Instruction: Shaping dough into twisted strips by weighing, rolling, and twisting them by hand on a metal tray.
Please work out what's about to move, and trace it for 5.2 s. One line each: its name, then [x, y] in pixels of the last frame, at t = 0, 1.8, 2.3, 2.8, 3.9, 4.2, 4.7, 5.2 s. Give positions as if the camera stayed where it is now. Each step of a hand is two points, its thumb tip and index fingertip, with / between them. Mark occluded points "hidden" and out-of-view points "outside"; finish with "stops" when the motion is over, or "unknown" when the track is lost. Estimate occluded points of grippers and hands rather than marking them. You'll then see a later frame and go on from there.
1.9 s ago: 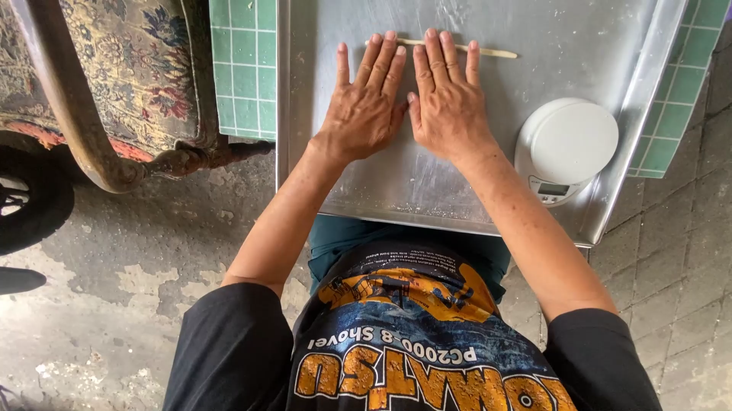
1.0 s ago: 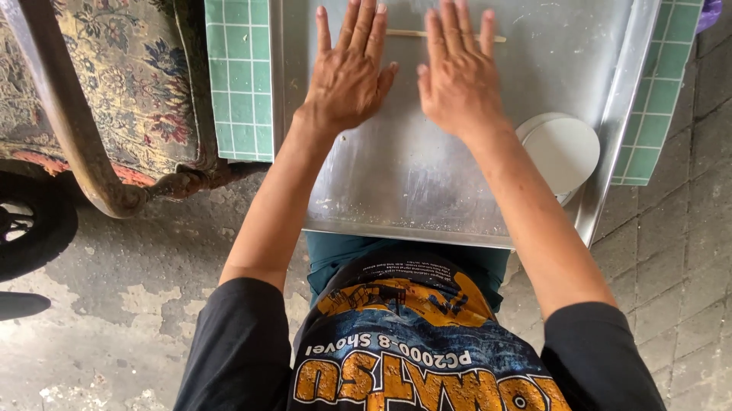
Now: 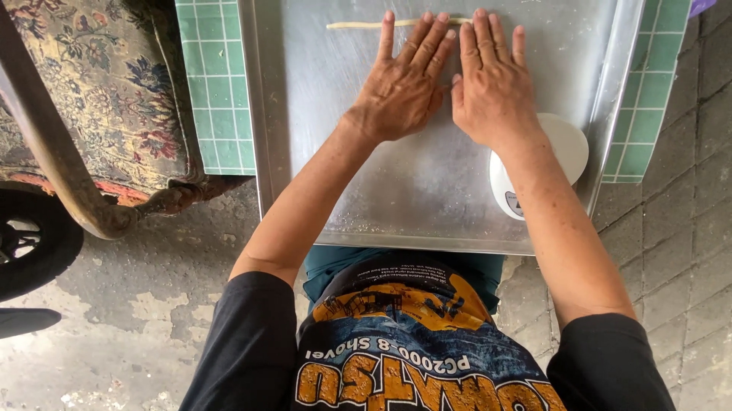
long pale dough strip: [409, 23] outside hidden hidden [371, 208] [372, 212] [375, 194] [380, 191]
left hand: [449, 84]/[456, 33] [300, 124]/[306, 106] [310, 161]/[317, 145] [291, 160]/[328, 122] [389, 228]/[362, 214] [360, 222]/[372, 213] [381, 206]/[368, 197] [373, 205]/[377, 201]
right hand: [456, 77]/[468, 24] outside unknown

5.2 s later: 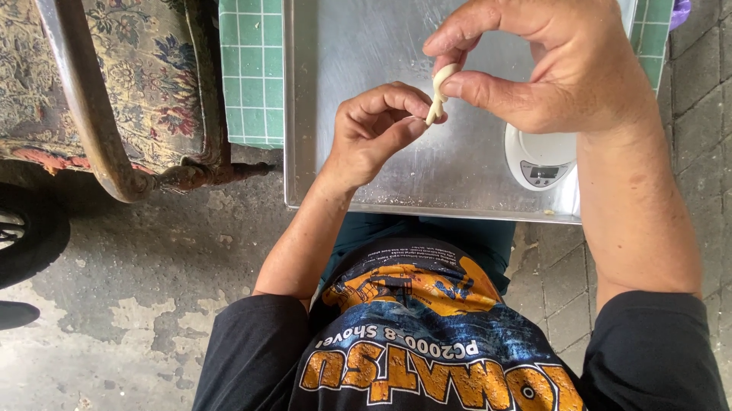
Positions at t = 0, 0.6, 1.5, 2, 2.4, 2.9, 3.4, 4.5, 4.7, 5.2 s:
long pale dough strip: [438, 95] [436, 92] [439, 87] [432, 80] [425, 95] [422, 99] [435, 96] [485, 6] outside outside
left hand: [423, 121]/[429, 114] [431, 127]/[412, 118] [425, 121]/[418, 114] [400, 96]/[395, 84] [404, 79]/[407, 67] [395, 89]/[397, 78] [397, 101]/[398, 90] [446, 2]/outside outside outside
right hand: [431, 76]/[439, 50] [439, 69]/[445, 43] [446, 65]/[453, 44] [477, 62]/[484, 43] [460, 111]/[455, 103] [450, 112]/[453, 100] [479, 91]/[487, 80] [527, 1]/outside outside outside

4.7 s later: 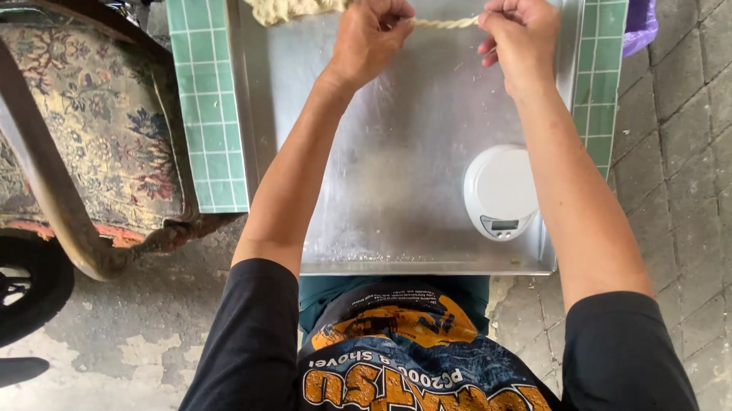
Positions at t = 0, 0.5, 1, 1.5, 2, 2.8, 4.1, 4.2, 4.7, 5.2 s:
long pale dough strip: [444, 24] outside stops
small dough lump: hidden hidden hidden hidden hidden hidden hidden hidden [362, 62] [442, 173]
left hand: [404, 27]/[410, 27] [390, 4]/[390, 8] [357, 16]/[363, 16] [342, 27]/[357, 11] outside/[385, 6] [266, 2]/outside [291, 1]/[303, 6] [290, 4]/[302, 11] [355, 73]/[346, 71] [438, 169]/[451, 153]
right hand: [483, 21]/[483, 19] [486, 8]/[492, 0] [501, 17]/[505, 12] [421, 220]/[423, 212] [430, 256]/[430, 252] [429, 253]/[429, 250] [401, 278]/[416, 256] [403, 274]/[416, 256] [400, 284]/[416, 258] [435, 269]/[439, 265]

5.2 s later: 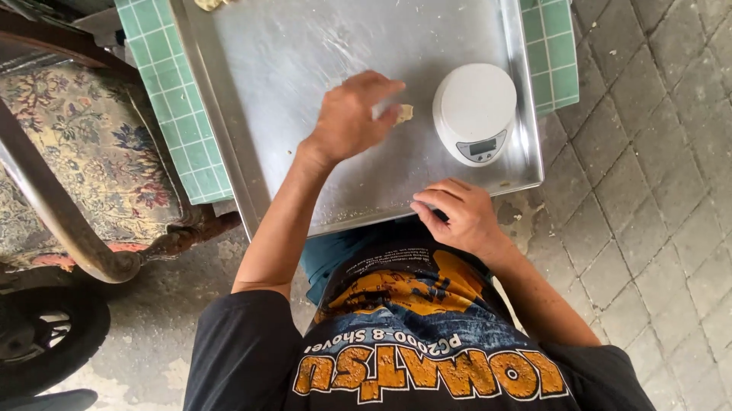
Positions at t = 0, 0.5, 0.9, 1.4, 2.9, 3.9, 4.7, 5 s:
small dough lump: [401, 113] [474, 112] [470, 124] [408, 148] [395, 158] [469, 141] [388, 132] [380, 152]
left hand: [396, 110]/[403, 90] [459, 109]/[468, 89] [392, 110]/[401, 98] [394, 165]/[395, 141] [379, 160]/[382, 154] unknown
right hand: [411, 204]/[415, 200] [422, 206]/[423, 202] [469, 152]/[472, 141] [411, 152]/[402, 145] [398, 149]/[397, 140] [466, 146]/[471, 128] [390, 138]/[393, 122] [375, 161]/[381, 134]

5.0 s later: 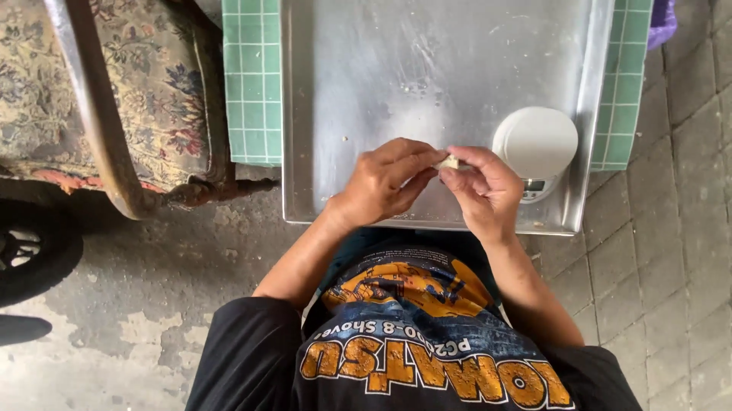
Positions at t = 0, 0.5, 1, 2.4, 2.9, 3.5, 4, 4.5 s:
small dough lump: [448, 163] [442, 172] [414, 79] [353, 132] [410, 176] [414, 177] [412, 173] [427, 169]
left hand: [437, 169]/[443, 157] [433, 170]/[433, 160] [403, 81]/[405, 83] [350, 133]/[347, 127] [400, 171]/[412, 166] [411, 175]/[422, 173] [416, 178]/[421, 165] [419, 174]/[421, 168]
right hand: [442, 170]/[456, 147] [443, 174]/[446, 158] [426, 192]/[427, 173] [425, 188]/[421, 179] [407, 181]/[412, 157] [415, 176]/[418, 165] [411, 185]/[418, 167] [423, 171]/[423, 166]

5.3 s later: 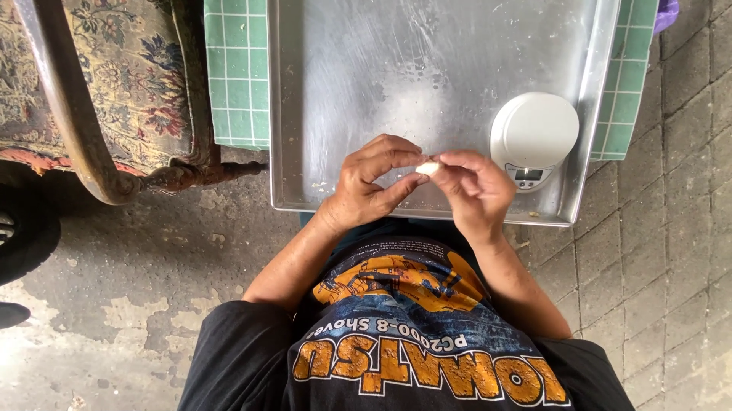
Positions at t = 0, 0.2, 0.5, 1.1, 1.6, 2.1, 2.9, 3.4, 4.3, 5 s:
left hand: [425, 177]/[425, 163] [428, 185]/[429, 177] [425, 183]/[425, 164] [424, 163]/[428, 162] [422, 170]/[424, 152] [424, 179]/[425, 154] [427, 167]/[428, 151] [425, 174]/[430, 172] [425, 180]/[426, 155] [422, 169]/[425, 152]
right hand: [435, 173]/[444, 153] [446, 162]/[440, 159] [438, 161]/[427, 176] [438, 161]/[433, 154] [430, 171]/[433, 154] [440, 164]/[424, 166] [433, 171]/[431, 153] [443, 165]/[435, 150] [434, 158]/[418, 166] [431, 164]/[439, 140]

